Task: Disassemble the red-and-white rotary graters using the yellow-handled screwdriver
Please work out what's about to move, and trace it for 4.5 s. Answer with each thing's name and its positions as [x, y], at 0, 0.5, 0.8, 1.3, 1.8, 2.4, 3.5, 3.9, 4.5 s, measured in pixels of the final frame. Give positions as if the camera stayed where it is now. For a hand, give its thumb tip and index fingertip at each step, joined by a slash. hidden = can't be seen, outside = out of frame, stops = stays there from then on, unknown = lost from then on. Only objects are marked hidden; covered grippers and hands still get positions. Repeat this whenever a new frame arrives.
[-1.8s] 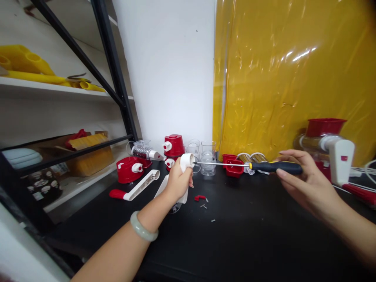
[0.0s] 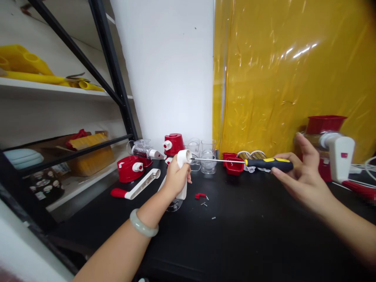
right hand: [274, 168]/[296, 136] [276, 167]/[290, 144] [288, 160]/[276, 151] [289, 160]/[289, 143] [290, 161]/[286, 146] [287, 155]/[271, 160] [278, 160]/[272, 156] [281, 155]/[270, 161] [276, 160]/[272, 157]

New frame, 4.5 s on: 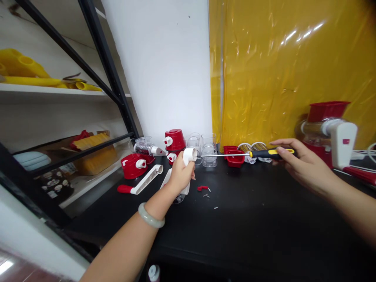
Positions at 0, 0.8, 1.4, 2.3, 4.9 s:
yellow-and-black screwdriver: [248, 154] [251, 156] [249, 160] [254, 158] [259, 159]
left hand: [194, 164]/[193, 157] [196, 165]/[194, 158] [194, 164]/[192, 158] [195, 168]/[196, 161] [201, 167]/[198, 160]
right hand: [274, 150]/[271, 147] [288, 141]/[276, 143] [272, 149]/[266, 155] [278, 146]/[277, 149] [283, 144]/[284, 147]

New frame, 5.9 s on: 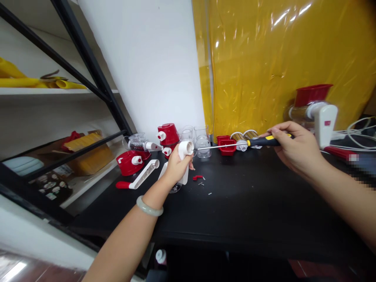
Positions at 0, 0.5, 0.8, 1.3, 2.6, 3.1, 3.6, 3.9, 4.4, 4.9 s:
yellow-and-black screwdriver: [246, 143] [246, 143] [246, 143] [240, 141] [233, 145] [233, 149] [240, 149] [236, 155] [229, 163] hidden
white crank handle with red grip: [184, 155] [185, 155] [183, 155] [179, 153] [176, 152] [177, 152] [188, 155] [191, 156] [182, 148] [183, 151]
left hand: [194, 154]/[189, 149] [194, 154]/[189, 150] [193, 153]/[188, 149] [188, 150]/[183, 146] [185, 149]/[180, 145] [185, 149]/[181, 146] [187, 158]/[192, 145] [188, 159]/[195, 146] [188, 151]/[186, 144] [188, 153]/[185, 141]
right hand: [271, 129]/[273, 131] [270, 128]/[272, 131] [267, 132]/[272, 127] [267, 132]/[268, 129] [263, 133]/[255, 138] [256, 138]/[249, 145] [254, 142]/[255, 145] [249, 150]/[250, 152] [243, 167]/[240, 162] [193, 150]/[193, 149]

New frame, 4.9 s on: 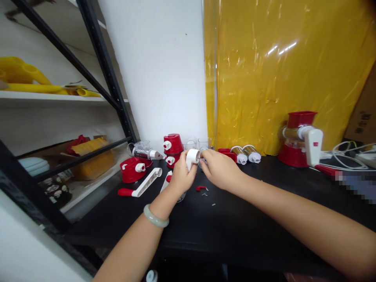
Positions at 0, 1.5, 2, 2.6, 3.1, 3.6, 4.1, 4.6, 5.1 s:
yellow-and-black screwdriver: hidden [205, 172] [231, 176] [234, 156] [237, 164] [236, 165] [238, 162] [236, 157] [240, 158]
white crank handle with red grip: [190, 160] [190, 160] [191, 158] [177, 155] [184, 158] [185, 159] [187, 160] [182, 157] [188, 161]
left hand: [195, 162]/[193, 151] [196, 163]/[194, 156] [196, 160]/[193, 149] [186, 159]/[179, 150] [188, 165]/[186, 153] [189, 166]/[189, 154] [189, 166]/[188, 155] [186, 163]/[183, 152] [191, 166]/[188, 156]
right hand: [202, 160]/[201, 159] [210, 184]/[210, 185] [237, 179]/[239, 174] [249, 166]/[247, 162] [252, 169]/[246, 161] [251, 169]/[246, 163] [270, 144]/[252, 156] [257, 156]/[261, 151] [265, 145]/[259, 154]

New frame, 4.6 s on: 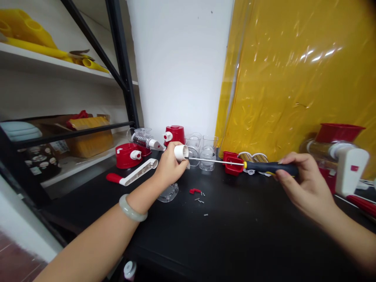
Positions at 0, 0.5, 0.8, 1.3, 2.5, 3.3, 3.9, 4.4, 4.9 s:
yellow-and-black screwdriver: [245, 164] [250, 167] [248, 164] [248, 167] [258, 161] [256, 162] [254, 164] [249, 169] [252, 162]
white crank handle with red grip: [180, 153] [186, 158] [185, 156] [185, 157] [188, 159] [193, 163] [187, 158] stops
left hand: [183, 160]/[183, 147] [189, 165]/[188, 152] [187, 163]/[186, 151] [188, 163]/[187, 151] [191, 167]/[190, 154] [196, 171]/[196, 159] [189, 166]/[188, 154] stops
right hand: [275, 169]/[281, 164] [290, 157]/[278, 167] [282, 165]/[279, 161] [284, 158]/[274, 169] [300, 156]/[296, 143] unknown

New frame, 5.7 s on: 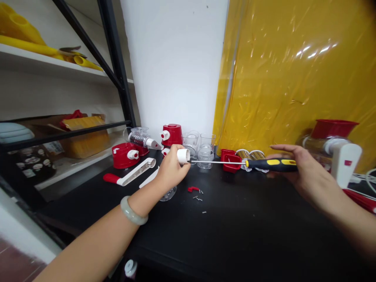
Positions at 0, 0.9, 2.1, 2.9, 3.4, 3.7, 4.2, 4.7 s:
yellow-and-black screwdriver: [247, 164] [247, 162] [241, 175] [235, 180] [235, 183] [235, 183] [232, 186] [232, 186]
left hand: [185, 164]/[184, 152] [186, 164]/[185, 153] [186, 166]/[186, 153] [184, 166]/[186, 153] [185, 167]/[187, 154] [185, 168]/[188, 155] [185, 166]/[187, 155] [186, 169]/[190, 157]
right hand: [291, 152]/[272, 150] [278, 157]/[277, 147] [253, 184]/[251, 180] [253, 191]/[243, 184] [247, 194]/[239, 188] [246, 194]/[248, 189] [244, 197]/[238, 190] [240, 196]/[237, 188]

